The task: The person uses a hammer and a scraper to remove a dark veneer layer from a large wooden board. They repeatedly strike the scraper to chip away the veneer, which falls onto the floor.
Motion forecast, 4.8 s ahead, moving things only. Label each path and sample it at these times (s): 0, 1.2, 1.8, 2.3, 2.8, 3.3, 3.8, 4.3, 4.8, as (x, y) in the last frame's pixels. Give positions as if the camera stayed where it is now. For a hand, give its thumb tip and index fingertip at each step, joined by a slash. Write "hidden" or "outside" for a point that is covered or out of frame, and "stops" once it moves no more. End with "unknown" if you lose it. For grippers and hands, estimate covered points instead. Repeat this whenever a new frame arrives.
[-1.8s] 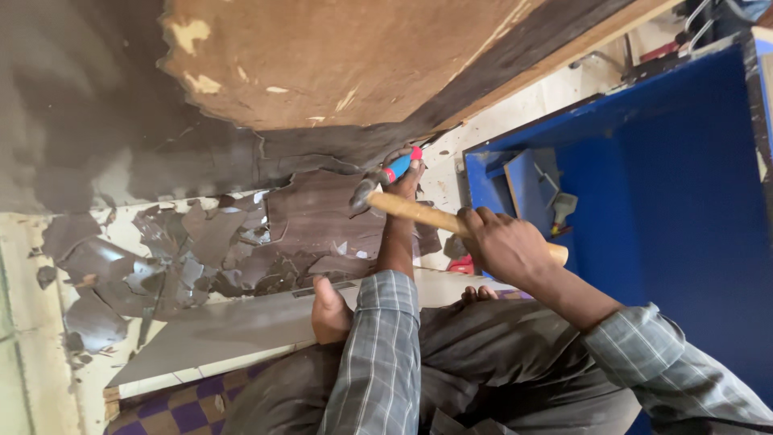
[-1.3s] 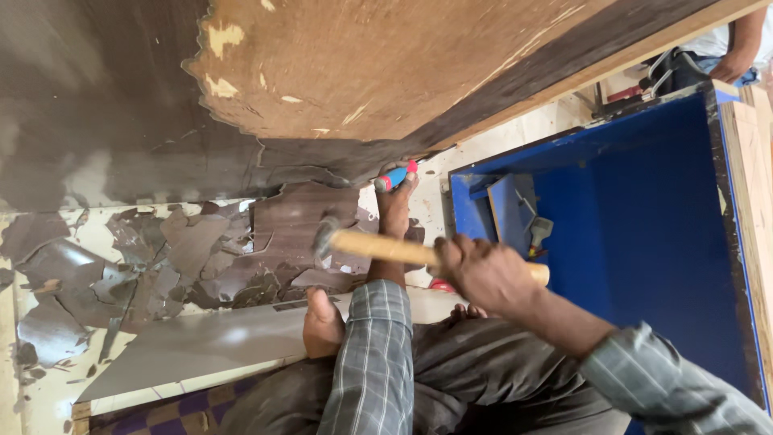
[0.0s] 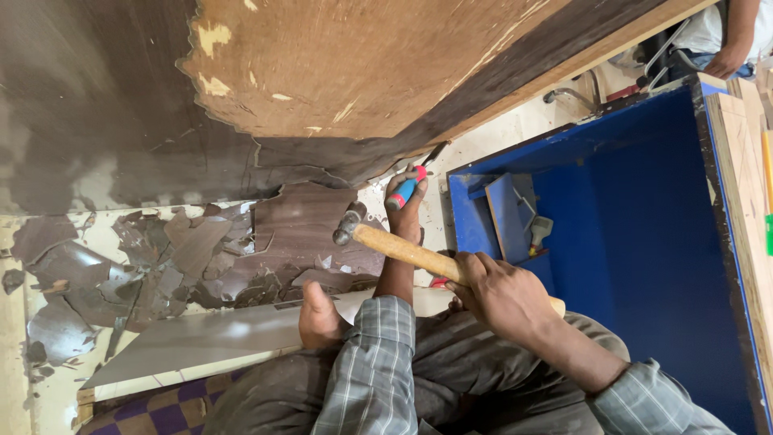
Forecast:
ball-peen hammer with wooden handle: (429, 260) (414, 272) (442, 239) (446, 237) (450, 256) (457, 263) (464, 259) (478, 256) (496, 274)
scraper chisel with blue and pink handle: (419, 174) (415, 172) (420, 167) (423, 180) (435, 167) (433, 169) (434, 170) (415, 201) (447, 182)
left hand: (425, 184)/(415, 175) (420, 183)/(411, 173) (425, 174)/(416, 164) (435, 189)/(426, 180) (449, 184)/(439, 172) (445, 184)/(435, 171) (448, 184)/(437, 171) (425, 200)/(415, 191) (458, 203)/(456, 190)
right hand: (453, 290)/(464, 258) (452, 280)/(455, 263) (455, 258)/(474, 246) (463, 259)/(479, 245) (470, 282)/(487, 263) (477, 288)/(494, 272) (486, 276)/(499, 262) (494, 278)/(514, 270) (515, 301)/(532, 284)

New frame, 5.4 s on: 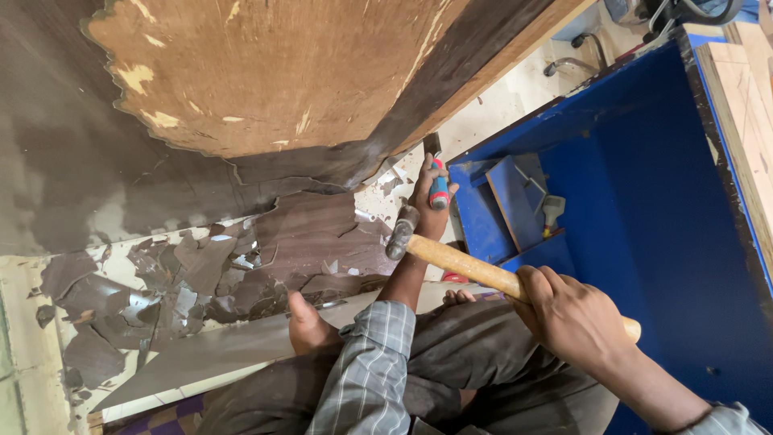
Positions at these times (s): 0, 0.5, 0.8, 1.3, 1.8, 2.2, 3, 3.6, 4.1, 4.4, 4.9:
ball-peen hammer with wooden handle: (486, 274) (505, 260) (498, 271) (520, 258) (512, 250) (511, 241) (520, 251) (504, 267) (502, 282) (491, 280) (497, 280)
scraper chisel with blue and pink handle: (437, 169) (439, 165) (441, 168) (442, 166) (445, 160) (441, 154) (417, 194) (411, 221) (470, 277) (474, 305) (477, 324)
left hand: (458, 188)/(447, 174) (458, 187)/(449, 172) (462, 189)/(452, 176) (459, 188)/(453, 175) (463, 177)/(453, 164) (460, 166)/(451, 152) (422, 204)/(423, 187) (410, 255)/(425, 224) (471, 325)/(481, 319) (477, 356)/(496, 349) (472, 367)/(489, 348)
right hand: (514, 299)/(528, 273) (521, 277)/(540, 260) (517, 288)/(532, 265) (536, 275)/(553, 258) (526, 272)/(543, 258) (522, 270)/(540, 250) (513, 267)/(513, 279) (488, 275)/(488, 275) (490, 293)/(479, 284) (477, 296)/(467, 275) (474, 304)/(473, 275)

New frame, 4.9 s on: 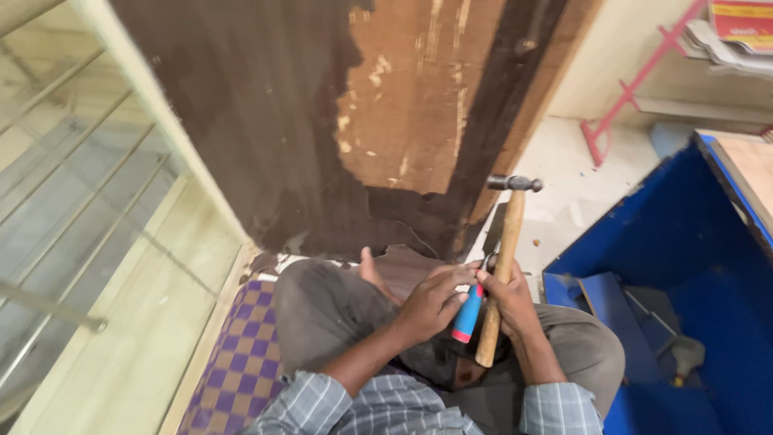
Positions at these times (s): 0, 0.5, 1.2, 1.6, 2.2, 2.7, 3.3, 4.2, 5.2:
ball-peen hammer with wooden handle: (504, 263) (345, 232) outside outside outside outside outside (197, 384) (324, 392)
scraper chisel with blue and pink handle: (478, 280) (329, 267) outside outside outside outside outside (198, 402) (322, 411)
left hand: (465, 299)/(474, 278) (331, 290)/(315, 261) outside outside outside outside outside outside (213, 399)/(199, 389)
right hand: (481, 274)/(488, 262) (330, 267)/(336, 247) outside outside outside outside outside (209, 408)/(206, 380) (321, 423)/(324, 402)

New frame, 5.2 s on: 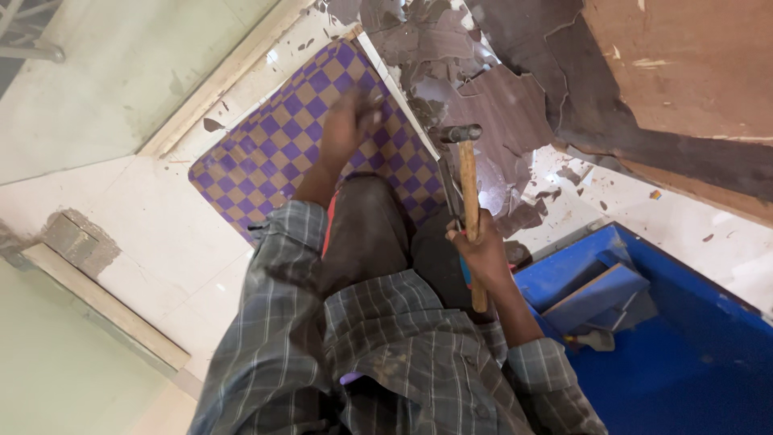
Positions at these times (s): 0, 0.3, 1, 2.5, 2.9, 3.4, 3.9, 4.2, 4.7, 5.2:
ball-peen hammer with wooden handle: (471, 211) (472, 210) (474, 228) outside outside outside outside outside outside outside
scraper chisel with blue and pink handle: (457, 224) (459, 228) (461, 233) (553, 34) outside hidden hidden hidden hidden hidden
left hand: (371, 112)/(365, 90) (385, 110)/(376, 87) (444, 126)/(438, 76) (625, 102)/(660, 88) unknown
right hand: (449, 233)/(463, 218) (453, 234)/(465, 219) (456, 240)/(470, 226) (573, 44)/(564, 1) outside outside outside outside outside outside

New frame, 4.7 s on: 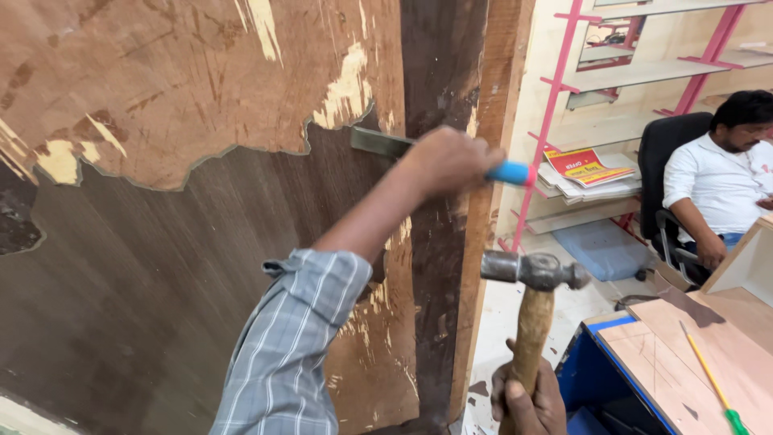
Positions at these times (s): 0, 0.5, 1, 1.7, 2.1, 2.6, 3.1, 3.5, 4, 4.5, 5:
ball-peen hammer with wooden handle: (529, 338) (569, 327) (612, 248) (673, 215) (706, 205) (686, 192) (613, 219) (666, 218) (698, 225) (714, 211) (731, 226)
scraper chisel with blue and pink handle: (441, 160) (491, 118) (481, 90) (477, 86) (475, 88) (470, 89) (439, 82) (477, 99) (486, 85) (488, 80) (488, 76)
left hand: (492, 173)/(493, 152) (551, 139)/(543, 108) (535, 110)/(528, 86) (528, 97)/(516, 77) (526, 97)/(515, 77) (518, 97)/(506, 76) (495, 80)/(483, 61) (531, 106)/(521, 83) (545, 85)/(530, 65) (546, 78)/(530, 58) (545, 71)/(527, 52)
right hand: (514, 379)/(515, 345) (538, 372)/(546, 348) (568, 299)/(566, 277) (624, 257)/(614, 243) (656, 244)/(643, 238) (642, 226)/(637, 229) (600, 239)/(600, 244) (642, 251)/(629, 246) (661, 276)/(653, 268) (656, 257)/(654, 249) (691, 231)/(670, 248)

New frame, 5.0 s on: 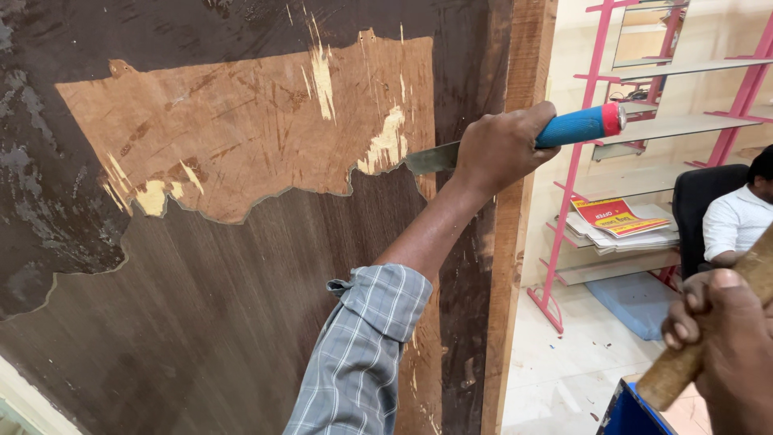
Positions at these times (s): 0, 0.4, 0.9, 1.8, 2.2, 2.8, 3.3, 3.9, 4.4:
ball-peen hammer with wooden handle: (751, 275) (712, 251) (679, 254) (748, 206) (766, 224) (682, 223) (720, 228) (729, 247) (683, 227)
scraper chisel with blue and pink handle: (510, 141) (509, 141) (505, 148) (499, 138) (499, 140) (494, 141) (498, 139) (500, 143) (491, 139)
left hand: (560, 138)/(543, 123) (561, 140)/(543, 121) (560, 149)/(544, 129) (550, 129)/(530, 117) (549, 133)/(531, 121) (543, 134)/(525, 120) (547, 134)/(528, 118) (542, 140)/(526, 119) (534, 136)/(516, 117)
right hand: (713, 280)/(696, 296) (679, 291)/(676, 283) (651, 294)/(647, 284) (703, 251)/(699, 247) (721, 245)/(711, 244) (684, 264)/(673, 269) (726, 277)/(716, 292) (698, 256)/(695, 265) (668, 261)/(667, 260)

